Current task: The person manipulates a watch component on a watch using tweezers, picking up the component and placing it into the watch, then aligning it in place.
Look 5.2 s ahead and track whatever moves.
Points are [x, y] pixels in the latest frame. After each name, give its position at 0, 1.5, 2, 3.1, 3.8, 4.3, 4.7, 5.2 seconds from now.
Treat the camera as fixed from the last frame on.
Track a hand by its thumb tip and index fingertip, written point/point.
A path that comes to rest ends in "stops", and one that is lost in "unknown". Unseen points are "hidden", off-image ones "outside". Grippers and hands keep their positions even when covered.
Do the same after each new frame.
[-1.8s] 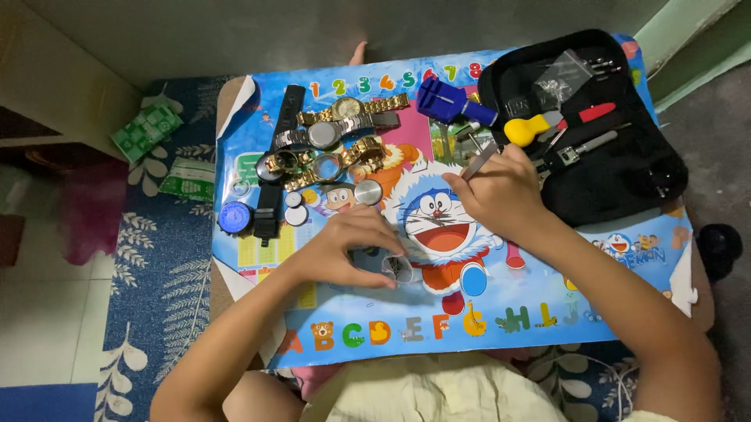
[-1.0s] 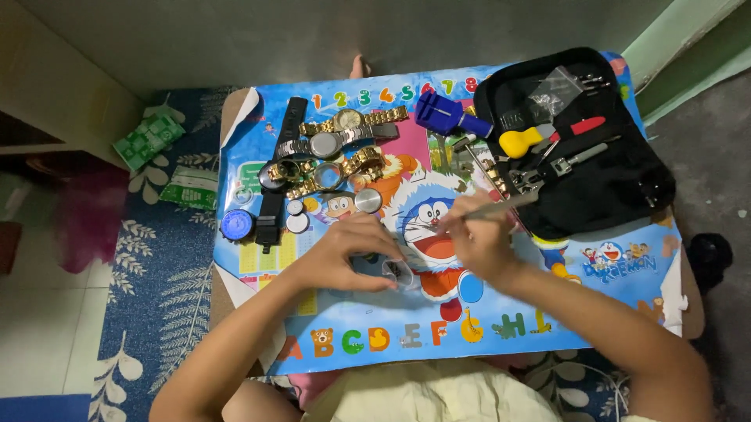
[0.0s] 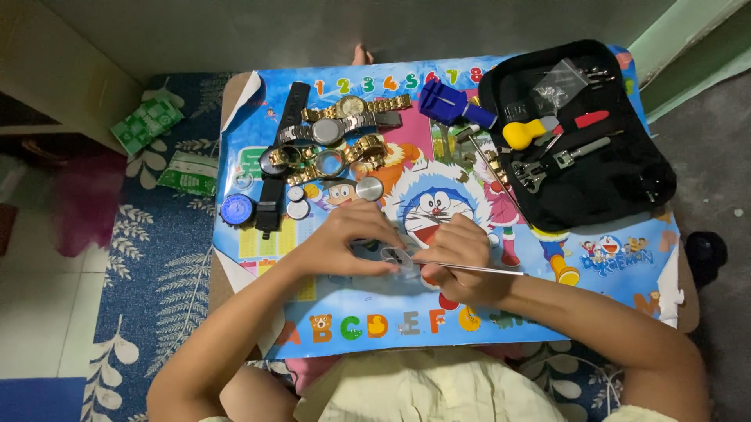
metal tweezers: [462, 266] [475, 249] [461, 201] [449, 210] [463, 212] [474, 259] [461, 266] [508, 233]
right hand: [424, 277]/[411, 261] [442, 259]/[431, 272] [420, 204]/[435, 222] [416, 214]/[431, 222] [424, 212]/[433, 219] [425, 263]/[426, 264] [414, 265]/[426, 272] [451, 230]/[465, 255]

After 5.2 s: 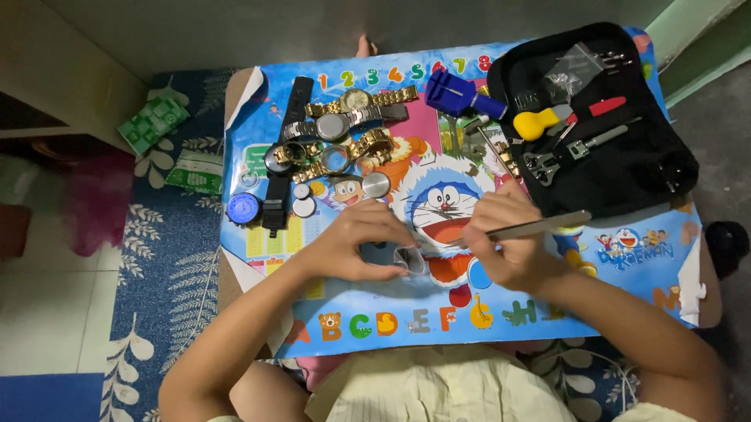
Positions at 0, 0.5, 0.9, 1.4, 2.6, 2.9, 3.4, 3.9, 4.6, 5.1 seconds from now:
metal tweezers: [519, 230] [466, 218] [471, 208] [479, 210] [479, 207] [473, 210] [509, 227] [509, 204] [479, 206] [475, 211]
right hand: [459, 227]/[474, 252] [443, 206]/[467, 221] [444, 202]/[473, 216] [441, 215]/[479, 218] [439, 210]/[476, 217] [439, 214]/[476, 219] [463, 249]/[447, 250] [451, 210]/[468, 222] [438, 216]/[459, 218] [436, 216]/[457, 220]

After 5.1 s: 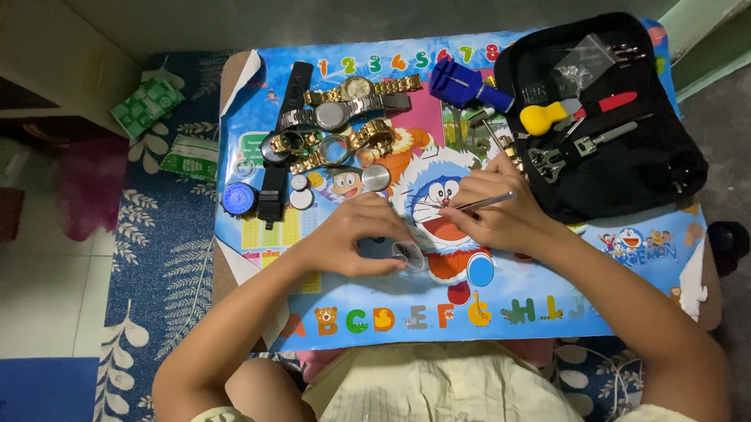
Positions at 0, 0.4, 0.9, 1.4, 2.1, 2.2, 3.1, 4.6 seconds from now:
metal tweezers: [476, 205] [472, 208] [498, 254] [476, 259] [481, 207] [480, 210] [494, 224] [440, 213]
small clear plastic bag of watch pins: [408, 254] [406, 252] [413, 253] [412, 254] [413, 256] [412, 256] [409, 248] [389, 217]
left hand: [408, 267]/[412, 247] [406, 265]/[411, 245] [413, 263]/[414, 244] [410, 267]/[408, 245] [413, 268]/[409, 247] [411, 268]/[408, 246] [403, 254]/[400, 246] [383, 215]/[380, 213]
right hand: [437, 210]/[458, 215] [437, 209]/[459, 215] [442, 260]/[444, 244] [427, 270]/[436, 256] [444, 207]/[480, 220] [447, 210]/[479, 222] [457, 230]/[440, 247] [396, 225]/[428, 232]

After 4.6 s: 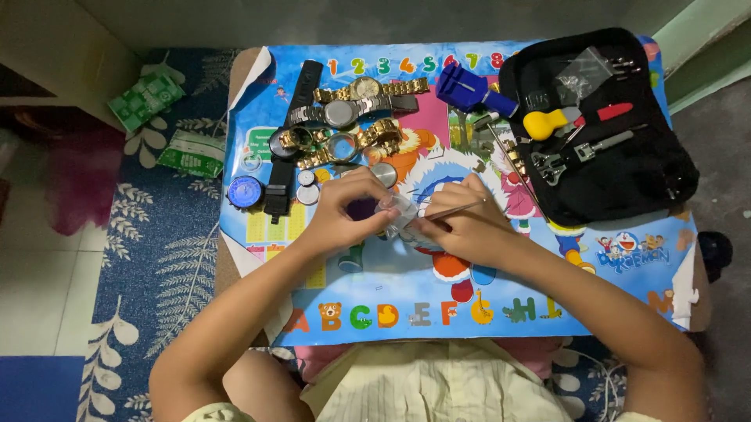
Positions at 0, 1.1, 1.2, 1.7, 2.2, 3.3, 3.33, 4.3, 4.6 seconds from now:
metal tweezers: [448, 212] [450, 220] [454, 216] [505, 227] [481, 246] [467, 261] [467, 261] [471, 249] [473, 249]
small clear plastic bag of watch pins: [400, 215] [403, 218] [408, 220] [418, 235] [418, 236] [419, 239] stops
left hand: [395, 212]/[391, 210] [399, 218]/[395, 212] [400, 221]/[397, 215] [412, 239]/[409, 230] [411, 244]/[410, 234] [415, 249]/[413, 239] stops
right hand: [406, 222]/[435, 231] [417, 215]/[449, 233] [421, 211]/[451, 230] [442, 217]/[455, 241] [427, 231]/[450, 255] [420, 241]/[446, 262] [420, 241]/[445, 262] [422, 239]/[449, 263] [425, 237]/[453, 263]

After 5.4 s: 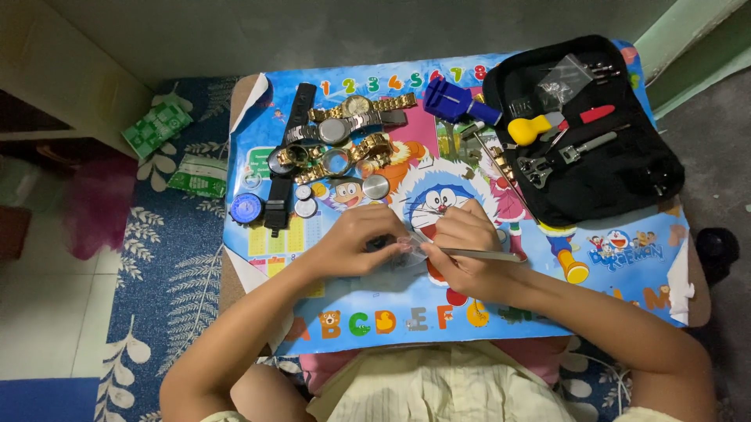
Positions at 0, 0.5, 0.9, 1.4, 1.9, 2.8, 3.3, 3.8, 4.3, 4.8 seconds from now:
metal tweezers: [467, 252] [474, 238] [484, 219] [433, 218] [432, 223] [475, 211] [454, 218] [460, 222] [444, 214] [428, 217]
small clear plastic bag of watch pins: [411, 246] [412, 244] [404, 232] [365, 208] [377, 212] [382, 215] [389, 221] [390, 218] stops
left hand: [410, 246]/[406, 246] [406, 243]/[404, 244] [395, 225]/[396, 225] [359, 198]/[361, 200] [371, 203]/[376, 206] [376, 205]/[379, 206] [384, 216]/[385, 216] [381, 213]/[383, 212] [380, 208]/[383, 203] [382, 210]/[384, 202]
right hand: [420, 238]/[445, 263] [423, 230]/[451, 258] [437, 212]/[460, 243] [395, 201]/[427, 216] [397, 225]/[433, 231] [435, 201]/[447, 220] [411, 203]/[428, 229] [423, 216]/[443, 234] [409, 216]/[434, 232] [401, 213]/[429, 230]

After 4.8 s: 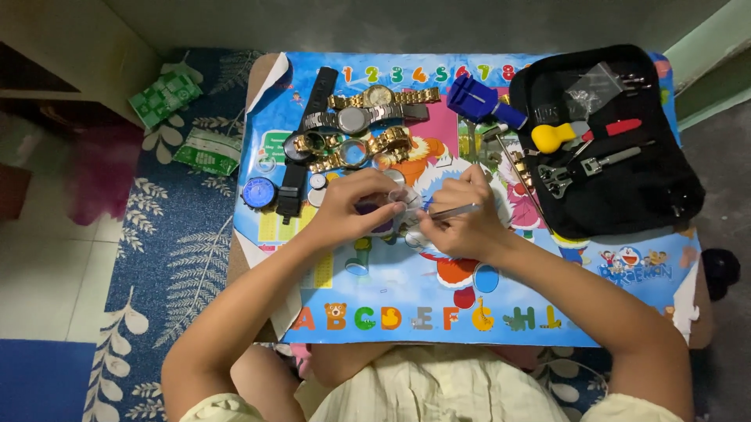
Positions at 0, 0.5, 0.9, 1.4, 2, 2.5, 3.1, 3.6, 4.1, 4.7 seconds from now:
metal tweezers: [446, 213] [486, 197] [500, 217] [496, 213] [493, 196] [489, 208] [504, 212] [483, 200] [477, 195] [495, 199]
small clear plastic bag of watch pins: [407, 205] [408, 211] [410, 210] [409, 208] [414, 213] [413, 217] [416, 217] [412, 220] [411, 221] [417, 223]
left hand: [400, 203]/[403, 194] [400, 209]/[404, 197] [401, 209]/[406, 196] [402, 210]/[407, 197] [406, 216]/[407, 203] [408, 217]/[410, 207] [408, 220]/[412, 206] [408, 218]/[412, 206] [408, 222]/[410, 209] [414, 222]/[413, 211]
right hand: [419, 207]/[445, 226] [446, 179]/[459, 212] [466, 195]/[455, 221] [459, 197]/[454, 225] [457, 186]/[461, 220] [460, 195]/[463, 228] [466, 202]/[470, 224] [446, 197]/[462, 228] [447, 194]/[453, 228] [468, 194]/[469, 226]

